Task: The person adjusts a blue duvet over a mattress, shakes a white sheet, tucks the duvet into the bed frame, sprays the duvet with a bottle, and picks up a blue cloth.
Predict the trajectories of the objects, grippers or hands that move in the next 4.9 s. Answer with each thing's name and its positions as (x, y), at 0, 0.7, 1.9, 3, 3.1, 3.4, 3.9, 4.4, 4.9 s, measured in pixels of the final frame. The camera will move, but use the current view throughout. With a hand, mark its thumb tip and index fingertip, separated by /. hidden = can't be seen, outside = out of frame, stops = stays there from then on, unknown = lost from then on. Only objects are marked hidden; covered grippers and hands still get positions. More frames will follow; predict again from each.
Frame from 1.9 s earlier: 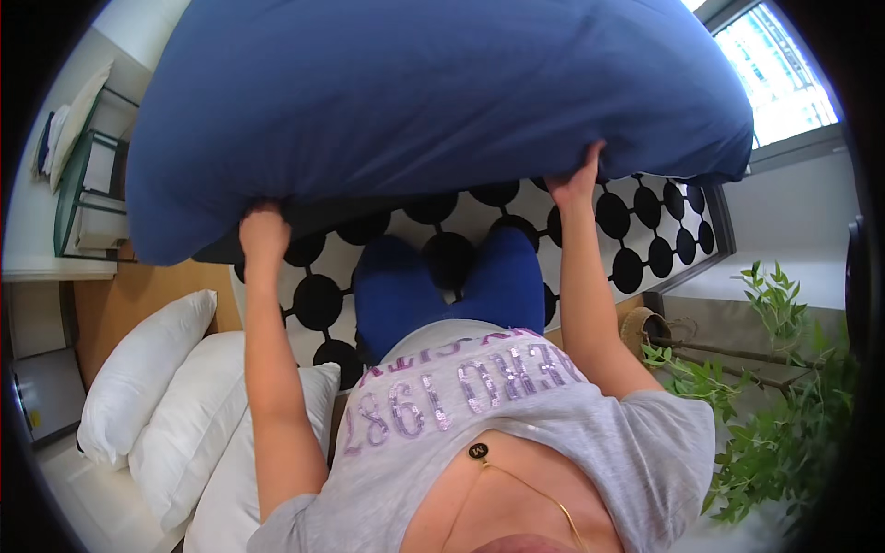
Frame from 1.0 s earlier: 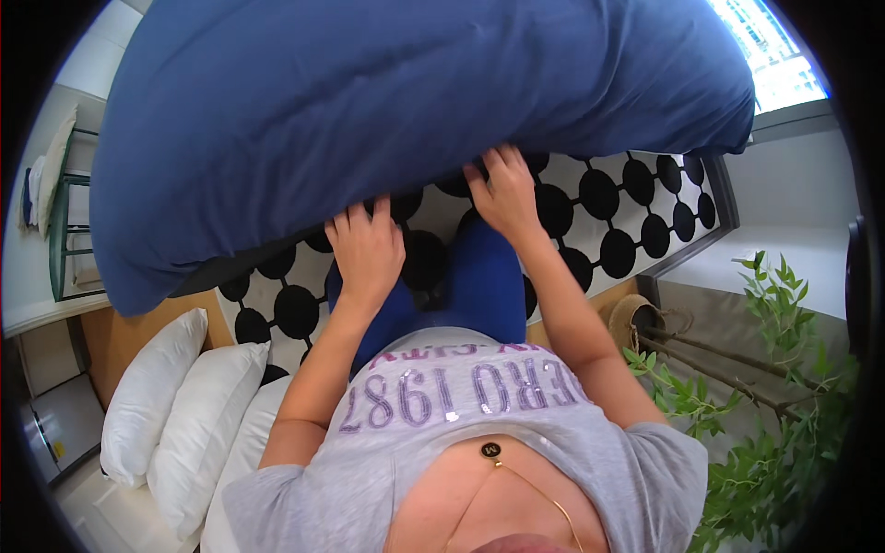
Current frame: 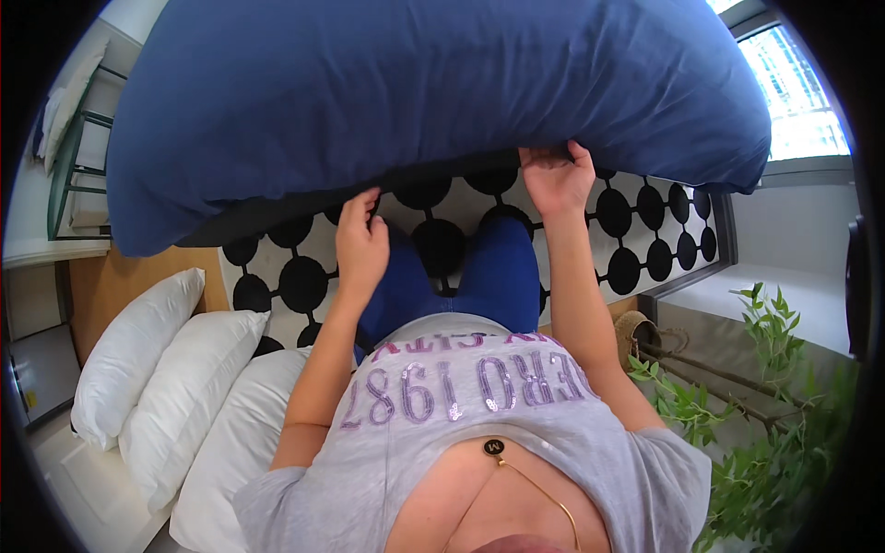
blue duvet: (429, 69) (409, 68) (388, 46) (380, 25) (373, 24) (338, 52) (485, 27) (527, 21) (544, 20)
left hand: (378, 218)/(377, 193) (385, 182)/(390, 151) (324, 204)/(325, 176) (263, 215)/(273, 192) (246, 224)/(252, 199) (218, 243)/(217, 226) (337, 217)/(343, 194) (548, 171)/(568, 137) (556, 160)/(575, 133)
right hand: (573, 139)/(557, 123) (543, 118)/(567, 111) (454, 147)/(476, 130) (440, 153)/(457, 127) (441, 152)/(459, 127) (437, 159)/(466, 144) (626, 155)/(617, 158) (673, 128)/(669, 121) (607, 145)/(619, 139)

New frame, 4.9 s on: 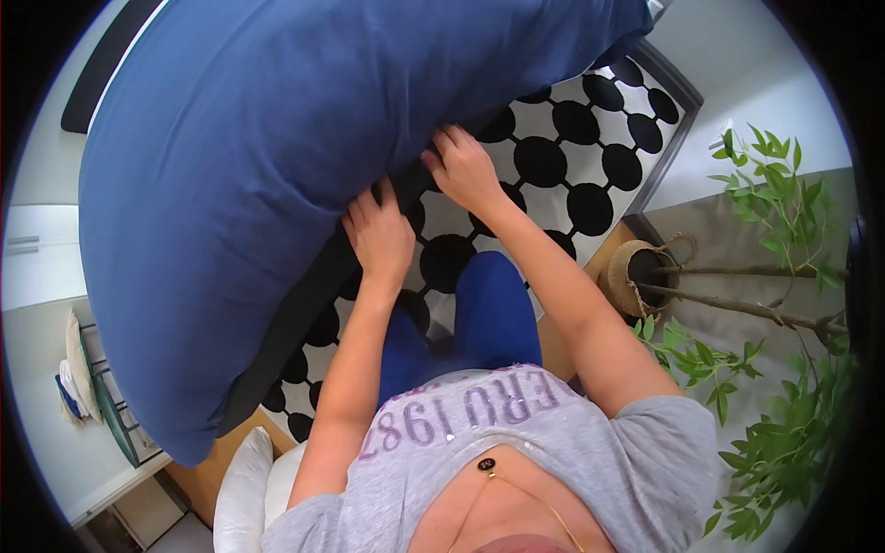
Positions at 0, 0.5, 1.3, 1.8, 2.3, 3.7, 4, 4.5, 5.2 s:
blue duvet: (263, 124) (250, 142) (274, 89) (297, 58) (318, 61) (330, 79) (328, 67) (339, 58) (335, 53)
left hand: (392, 215)/(385, 178) (380, 194)/(366, 164) (390, 212)/(385, 176) (423, 216)/(412, 179) (454, 147)/(440, 120) (535, 135)/(519, 106) (525, 104)/(510, 73) (537, 93)/(531, 74) (542, 109)/(548, 76)
right hand: (428, 152)/(435, 134) (383, 140)/(396, 108) (408, 169)/(412, 157) (459, 146)/(465, 138) (542, 36)/(554, 36) (578, 26)/(568, 39) (576, 30)/(572, 32) (566, 33)/(576, 23) (554, 59)/(554, 43)

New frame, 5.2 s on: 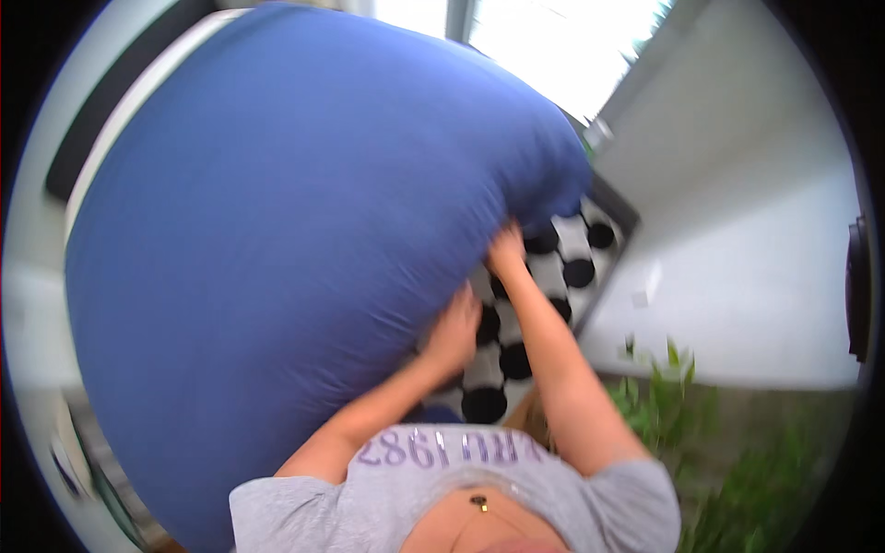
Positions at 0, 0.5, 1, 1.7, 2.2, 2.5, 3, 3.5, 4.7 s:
blue duvet: (290, 207) (251, 231) (295, 248) (265, 183) (265, 140) stops
left hand: (465, 328)/(472, 296) (414, 364)/(411, 349) (392, 403)/(403, 376) (345, 398)/(346, 364) (469, 127)/(441, 93) (494, 127)/(423, 111) (503, 135)/(427, 121) (511, 152)/(437, 144) outside
right hand: (485, 246)/(488, 224) (409, 356)/(408, 345) (408, 363)/(405, 334) (406, 382)/(409, 369) (615, 170)/(615, 164) (667, 137)/(660, 141) (652, 58)/(645, 64) outside outside

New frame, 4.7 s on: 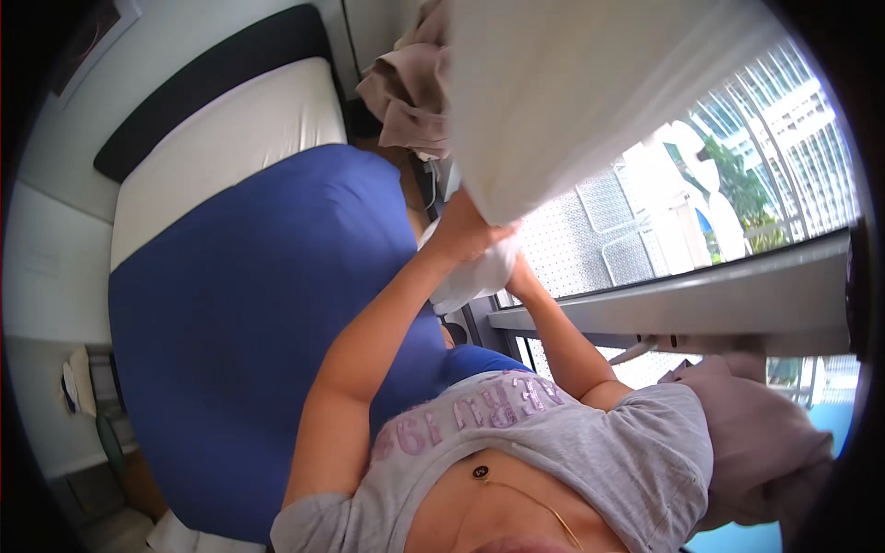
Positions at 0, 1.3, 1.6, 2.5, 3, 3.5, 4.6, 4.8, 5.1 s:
white sheer curtain: (539, 118) (345, 258) (279, 24) (369, 11) (472, 1) (469, 40) (565, 89) (596, 116) (617, 150)
left hand: (514, 233)/(499, 182) (55, 326)/(59, 335) (175, 199)/(176, 179) (206, 90)/(175, 70) (334, 6)/outside (339, 85)/(325, 68) (523, 94)/(506, 80) (555, 112)/(545, 99) (530, 202)/(522, 190)
right hand: (483, 248)/(478, 225) (678, 238)/(624, 159) unknown

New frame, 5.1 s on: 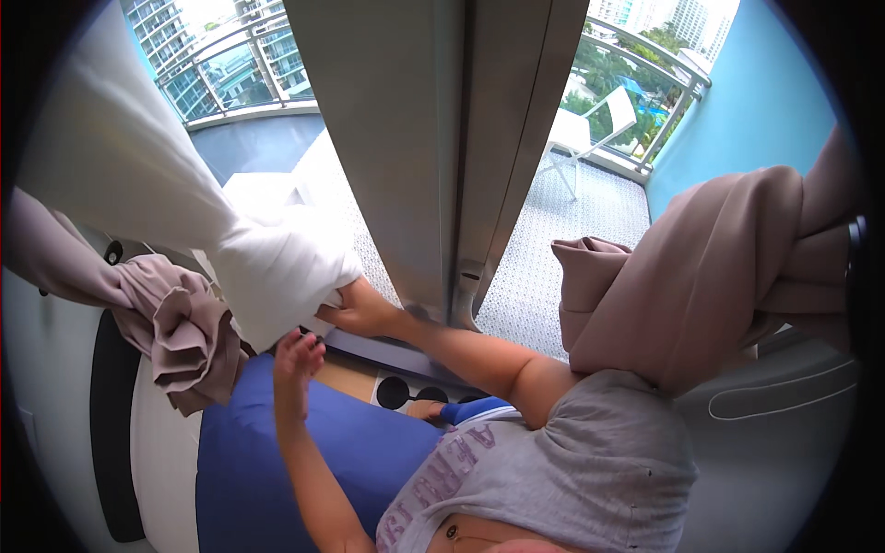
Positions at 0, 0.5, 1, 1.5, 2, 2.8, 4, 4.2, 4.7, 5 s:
blue duvet: (332, 449) (332, 449) (332, 449) (276, 524) (283, 525) (286, 510) (321, 496) (333, 495) (325, 494) (320, 499)
white sheer curtain: (270, 263) (229, 315) (229, 315) hidden hidden hidden hidden hidden hidden hidden
left hand: (294, 350)/(293, 335) (325, 470)/(324, 464) (373, 518)/(371, 521) (308, 440)/(303, 463) (313, 436)/(311, 458) (263, 431)/(250, 440) (281, 366)/(268, 368) (286, 373)/(274, 373) (287, 396)/(269, 402) (283, 395)/(264, 401)
right hand: (315, 318)/(304, 272) (316, 449)/(297, 465) (178, 381)/(181, 381) (225, 411)/(209, 396) (201, 360)/(209, 353) (237, 373)/(246, 369) (261, 364)/(268, 367) (264, 371)/(276, 374) (264, 370)/(274, 374) (259, 376)/(268, 370)

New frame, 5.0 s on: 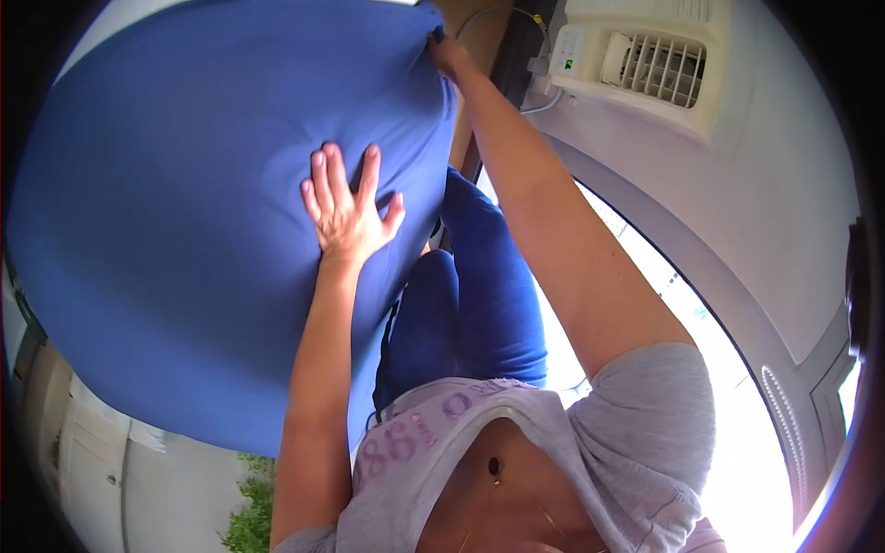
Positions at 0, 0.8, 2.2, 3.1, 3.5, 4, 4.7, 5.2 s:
blue duvet: (207, 214) (223, 258) (264, 255) (250, 271) (246, 233) (225, 184) (216, 187) (214, 180)
left hand: (397, 195)/(370, 149) (406, 169)/(375, 131) (374, 289)/(367, 273) (400, 294)/(392, 285) (448, 167)/(422, 149) (405, 150)/(387, 129) (404, 87)/(387, 65) (452, 82)/(445, 57)
right hand: (419, 34)/(431, 42) (400, 23)/(407, 24) outside (390, 59)/(416, 39) (408, 67)/(410, 46) (408, 48)/(390, 38) (405, 49)/(383, 39) (416, 35)/(396, 20)

